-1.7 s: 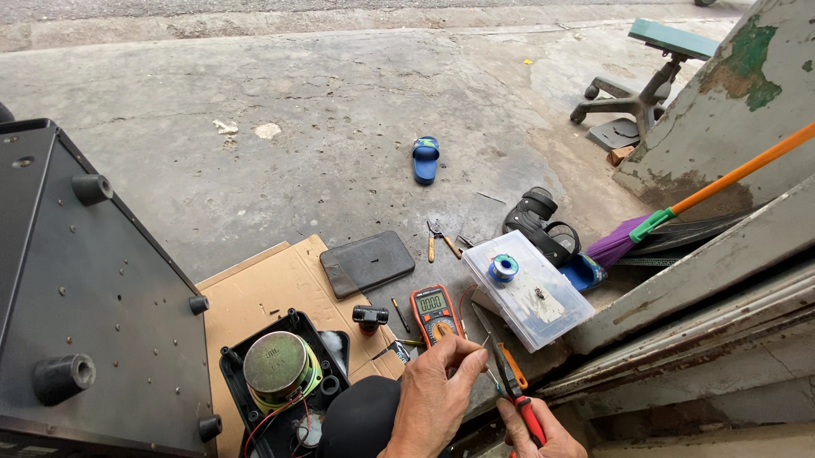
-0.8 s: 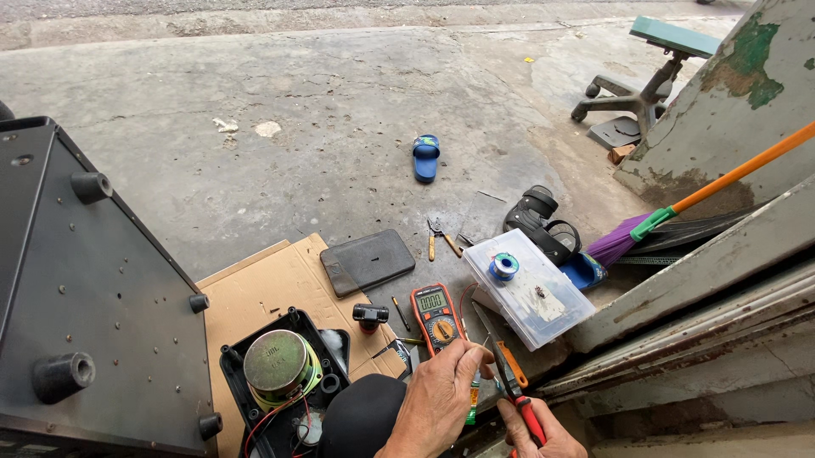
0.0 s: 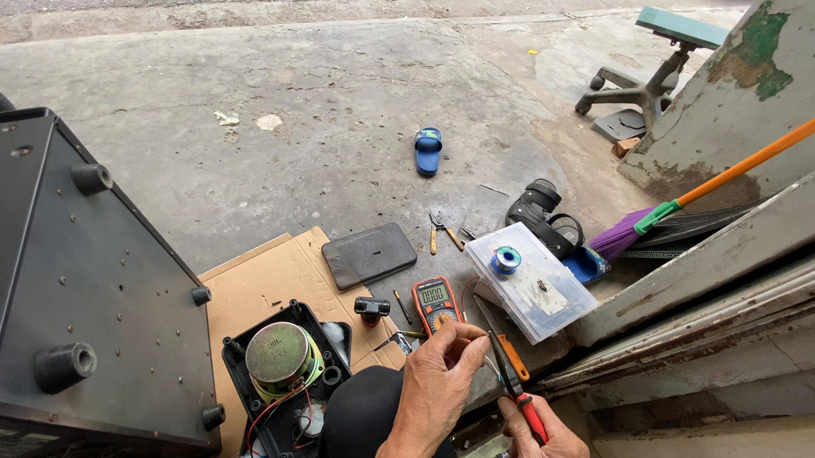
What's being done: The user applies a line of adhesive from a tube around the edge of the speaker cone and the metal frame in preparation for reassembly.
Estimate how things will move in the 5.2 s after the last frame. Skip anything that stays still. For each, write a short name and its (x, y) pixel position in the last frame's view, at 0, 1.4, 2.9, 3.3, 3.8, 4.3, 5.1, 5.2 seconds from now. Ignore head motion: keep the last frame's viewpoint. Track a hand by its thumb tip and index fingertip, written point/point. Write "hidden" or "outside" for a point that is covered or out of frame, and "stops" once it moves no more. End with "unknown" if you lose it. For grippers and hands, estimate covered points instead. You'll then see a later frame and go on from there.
red-handled needle-nose pliers: (520, 398) (498, 352) stops
small adhesive tube with green end: hidden (463, 359) (493, 360) (482, 370) (489, 371) (497, 381) stops
left hand: (485, 342)/(488, 347) (459, 320)/(459, 322) (474, 338)/(478, 333) (474, 335)/(478, 344) (469, 329)/(488, 350) (486, 338)/(494, 346) (488, 351)/(495, 350) (491, 354)/(495, 352)
right hand: (503, 396)/(499, 404) (487, 369)/(464, 364) (491, 374)/(477, 366) (485, 389)/(471, 379) (493, 388)/(477, 389) (539, 379)/(498, 379) (498, 398)/(489, 395) (498, 399)/(490, 396)

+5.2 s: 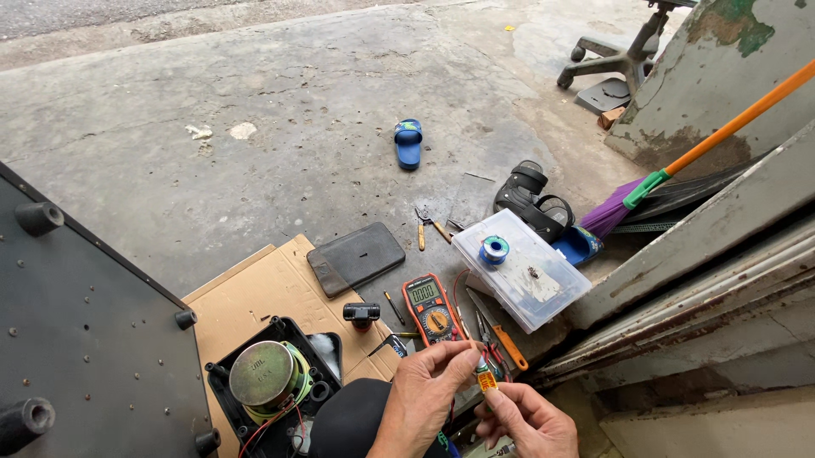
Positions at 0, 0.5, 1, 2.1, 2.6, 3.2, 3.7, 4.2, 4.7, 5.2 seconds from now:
left hand: (477, 352)/(483, 349) (485, 367)/(487, 353) (477, 353)/(484, 350) (478, 358)/(483, 355) (480, 361)/(485, 360) (485, 364)/(488, 358) (488, 368)/(493, 363) (489, 370)/(493, 370) stops

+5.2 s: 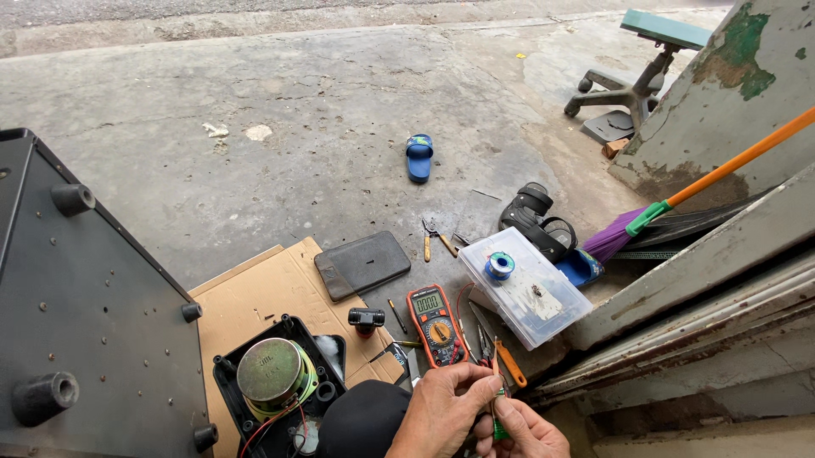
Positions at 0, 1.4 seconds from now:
small adhesive tube with green end: (498, 405) (482, 436)
left hand: (498, 379)/(502, 389) (381, 405)/(362, 361)
right hand: (501, 405)/(483, 409) (479, 429)/(469, 439)

